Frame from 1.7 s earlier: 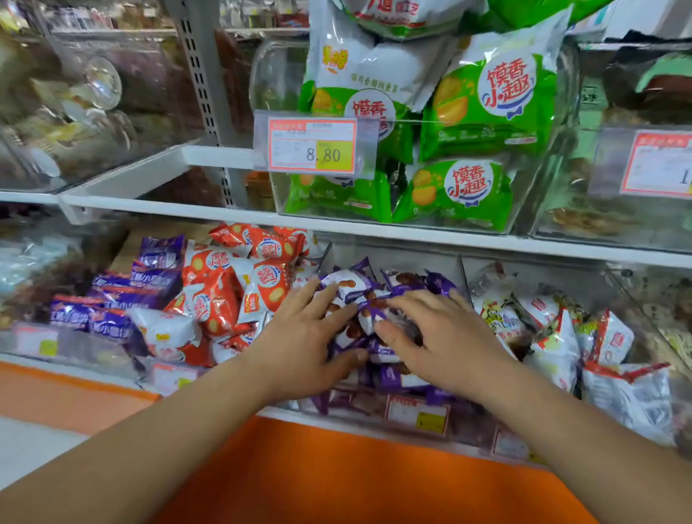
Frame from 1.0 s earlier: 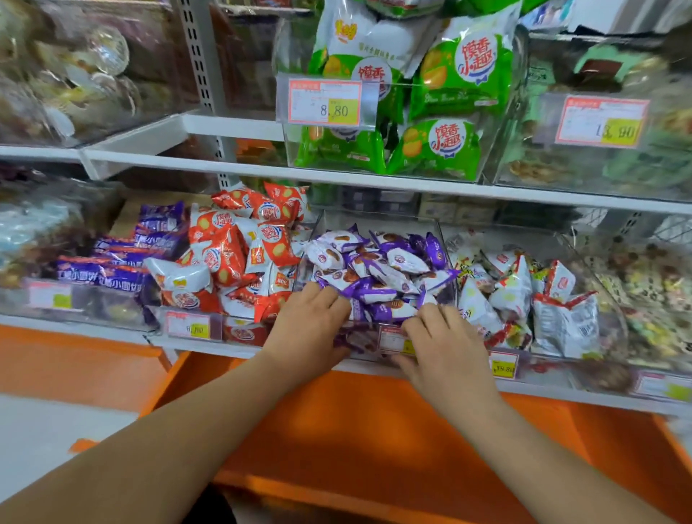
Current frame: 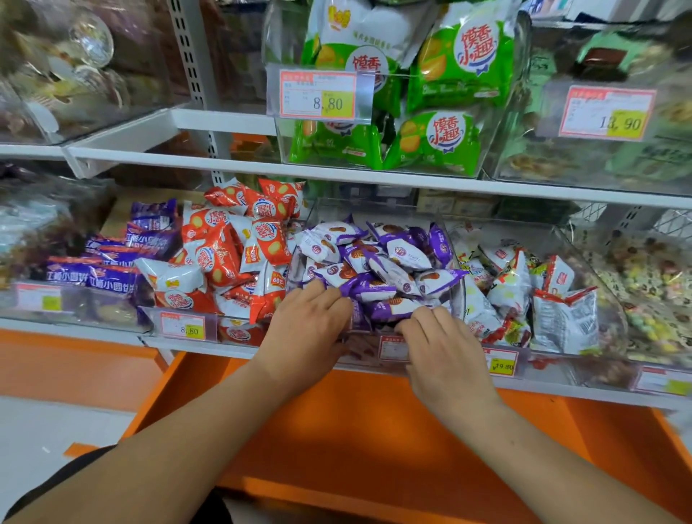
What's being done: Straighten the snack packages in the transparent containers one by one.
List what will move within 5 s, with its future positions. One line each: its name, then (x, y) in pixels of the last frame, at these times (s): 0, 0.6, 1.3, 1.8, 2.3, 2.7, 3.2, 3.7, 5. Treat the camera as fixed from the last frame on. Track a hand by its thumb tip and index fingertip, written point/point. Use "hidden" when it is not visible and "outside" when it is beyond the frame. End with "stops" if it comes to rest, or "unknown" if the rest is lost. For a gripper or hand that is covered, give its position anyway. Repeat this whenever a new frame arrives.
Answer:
clear plastic bin of purple snack packs: (376, 285) (375, 310) (370, 319) stops
purple and white cookie packet: hidden hidden hidden hidden hidden (345, 235) (376, 237) (382, 234) (354, 230)
purple and white cookie packet: hidden hidden hidden hidden hidden hidden hidden (358, 270) (334, 249)
left hand: (347, 348)/(335, 326) (359, 382)/(338, 369) (329, 228)/(341, 224) (340, 247)/(346, 249) (349, 263)/(352, 248) (331, 222)/(335, 222) (352, 240)/(356, 239) (360, 272)/(369, 264) (330, 243)/(335, 237)
right hand: (425, 366)/(409, 337) (388, 422)/(409, 379) (379, 238)/(383, 252) (368, 249)/(373, 256) (376, 253)/(373, 262) (357, 236)/(365, 228) (379, 245)/(376, 236) (385, 242)/(389, 237) (353, 238)/(361, 228)

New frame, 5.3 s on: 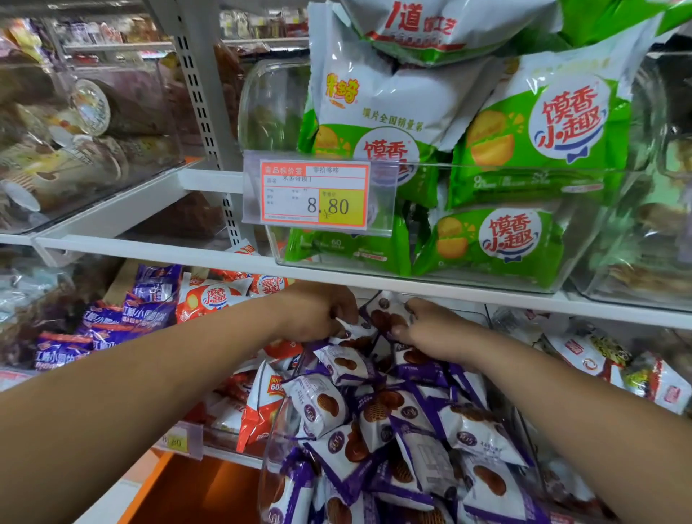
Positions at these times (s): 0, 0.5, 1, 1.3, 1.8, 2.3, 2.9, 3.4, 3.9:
purple and white cookie packet: (387, 314) (393, 327) hidden hidden hidden hidden hidden hidden hidden
purple and white cookie packet: (353, 333) (359, 336) (357, 334) (358, 330) (363, 334) (365, 325) (376, 329) hidden hidden
purple and white cookie packet: (416, 360) (416, 360) (416, 360) (416, 360) (403, 364) (396, 355) (426, 357) (443, 347) (442, 342)
left hand: (340, 326)/(356, 318) (336, 332)/(348, 325) (334, 326)/(348, 320) (337, 317)/(348, 313) (341, 322)/(352, 324) (344, 313)/(357, 310) (354, 341)/(350, 337) (397, 313)/(407, 317) (383, 356)/(392, 339)
right hand: (395, 330)/(394, 320) (409, 322)/(403, 319) (379, 314)/(378, 311) (388, 330)/(374, 323) (392, 353)/(374, 332) (399, 345)/(379, 332) (423, 343)/(411, 320) (428, 334)/(430, 312) (426, 339)/(438, 327)

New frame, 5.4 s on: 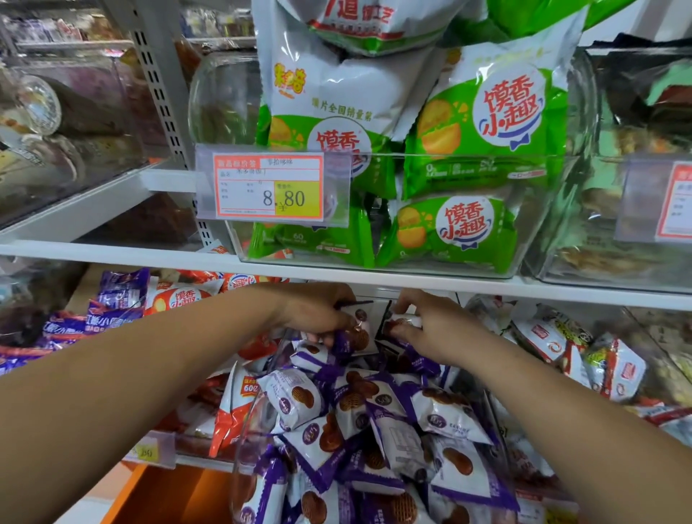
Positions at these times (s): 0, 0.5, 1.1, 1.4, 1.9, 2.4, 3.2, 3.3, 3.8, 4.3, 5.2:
purple and white cookie packet: (402, 327) (398, 322) (371, 339) (372, 339) hidden hidden hidden hidden hidden hidden hidden
purple and white cookie packet: (360, 326) (358, 319) (341, 315) (361, 304) (375, 321) (369, 352) hidden hidden hidden hidden hidden
purple and white cookie packet: hidden hidden hidden (432, 363) (430, 324) (417, 339) (434, 362) (441, 359) (414, 330) (364, 324) hidden
left hand: (360, 321)/(357, 318) (352, 322)/(350, 300) (343, 319)/(340, 310) (354, 304)/(351, 290) (371, 318)/(364, 308) (343, 340)/(361, 337) (391, 330)/(391, 330) (376, 323)/(372, 325) (359, 343)/(368, 314) (379, 332)/(386, 319) (389, 339)/(395, 338)
right hand: (390, 328)/(396, 311) (402, 326)/(396, 312) (390, 336)/(372, 329) (407, 330)/(397, 324) (436, 317)/(439, 316) (424, 331)/(419, 315) (452, 360)/(413, 338) (457, 365)/(409, 331) (409, 317)/(410, 314) (387, 336)/(375, 330) (422, 336)/(421, 337)

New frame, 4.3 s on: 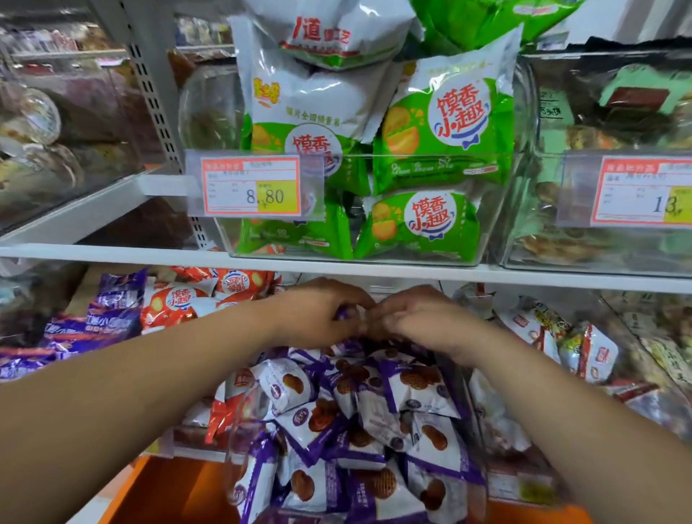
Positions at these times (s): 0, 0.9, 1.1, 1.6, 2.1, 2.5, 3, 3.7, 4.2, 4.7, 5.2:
purple and white cookie packet: hidden (403, 335) (413, 319) (418, 330) (415, 329) (415, 330) (411, 320) (417, 323) (418, 320) (405, 320) (407, 338)
purple and white cookie packet: hidden (390, 353) (390, 353) (391, 346) (379, 338) (375, 334) (375, 316) (377, 317) (380, 316) (367, 313) (374, 319)
left hand: (365, 323)/(373, 311) (377, 331)/(383, 330) (370, 317)/(383, 313) (386, 348)/(390, 332) (382, 347)/(390, 340) (365, 322)/(368, 317) (368, 294)/(361, 304) (368, 311)/(369, 314) (368, 307)/(373, 303) (358, 308)/(374, 296) (372, 312)/(376, 300)
right hand: (373, 327)/(362, 322) (409, 328)/(409, 329) (421, 303)/(408, 301) (418, 314)/(403, 304) (417, 309)/(405, 300) (417, 316)/(404, 307) (418, 308)/(402, 300) (424, 300)/(408, 304) (416, 316)/(412, 300) (404, 320)/(401, 307) (420, 321)/(391, 315)

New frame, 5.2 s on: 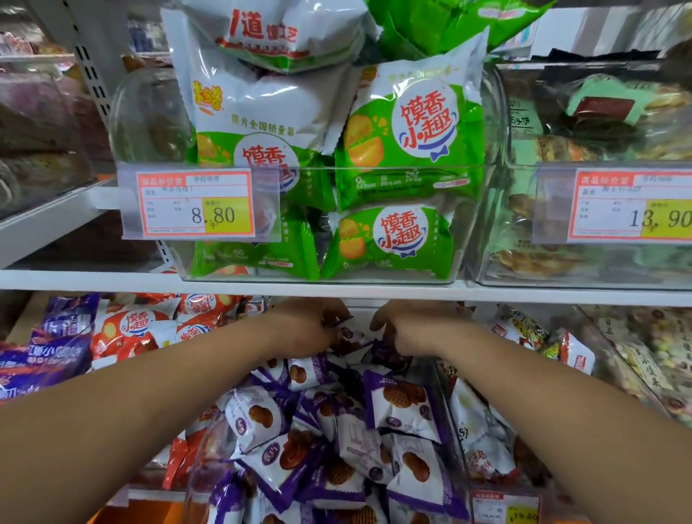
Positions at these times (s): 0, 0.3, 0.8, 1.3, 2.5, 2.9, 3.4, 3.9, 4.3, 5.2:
purple and white cookie packet: (350, 337) (353, 328) (376, 331) (382, 349) hidden hidden hidden hidden hidden hidden
purple and white cookie packet: hidden hidden hidden (356, 356) (356, 317) (387, 318) (397, 331) (387, 347) stops
left hand: (348, 329)/(352, 315) (336, 312)/(339, 305) (364, 328)/(367, 315) (355, 375)/(370, 361) (369, 323)/(352, 303) (390, 335)/(384, 313) (400, 357)/(399, 337) (370, 350)/(362, 335) (362, 379)/(365, 362) (330, 323)/(351, 324)
right hand: (399, 335)/(368, 330) (405, 338)/(371, 323) (378, 338)/(375, 318) (386, 354)/(395, 338) (388, 372)/(383, 354) (394, 328)/(390, 311) (406, 326)/(396, 325) (392, 351)/(388, 333) (392, 345)/(386, 326) (412, 339)/(392, 337)

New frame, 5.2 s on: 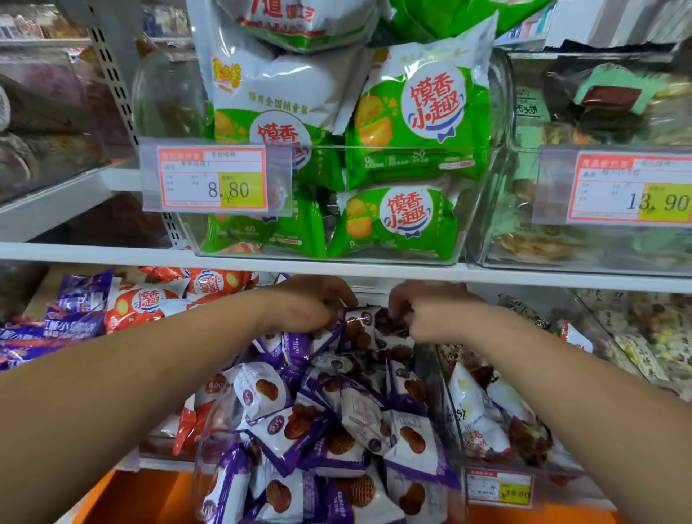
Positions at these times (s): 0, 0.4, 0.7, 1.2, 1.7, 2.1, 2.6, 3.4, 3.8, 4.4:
purple and white cookie packet: (358, 330) (396, 305) (395, 333) (385, 331) hidden hidden hidden hidden hidden hidden
purple and white cookie packet: hidden hidden hidden (346, 347) (333, 318) (354, 305) (341, 306) (345, 309) (346, 320) (352, 339)
purple and white cookie packet: hidden hidden hidden hidden hidden hidden (294, 311) (297, 298) (294, 303) (307, 305)
left hand: (334, 306)/(355, 308) (354, 311)/(369, 303) (363, 322)/(371, 320) (350, 355)/(351, 337) (315, 303)/(304, 315) (308, 296)/(317, 285) (293, 311)/(311, 292) (297, 291)/(287, 294) (295, 288)/(291, 303) (297, 287)/(303, 291)
right hand: (414, 323)/(395, 321) (397, 315)/(392, 288) (403, 339)/(384, 312) (388, 335)/(380, 315) (347, 322)/(353, 291) (366, 299)/(369, 300) (328, 300)/(336, 292) (348, 305)/(349, 294) (350, 305)/(343, 285) (351, 331)/(345, 313)

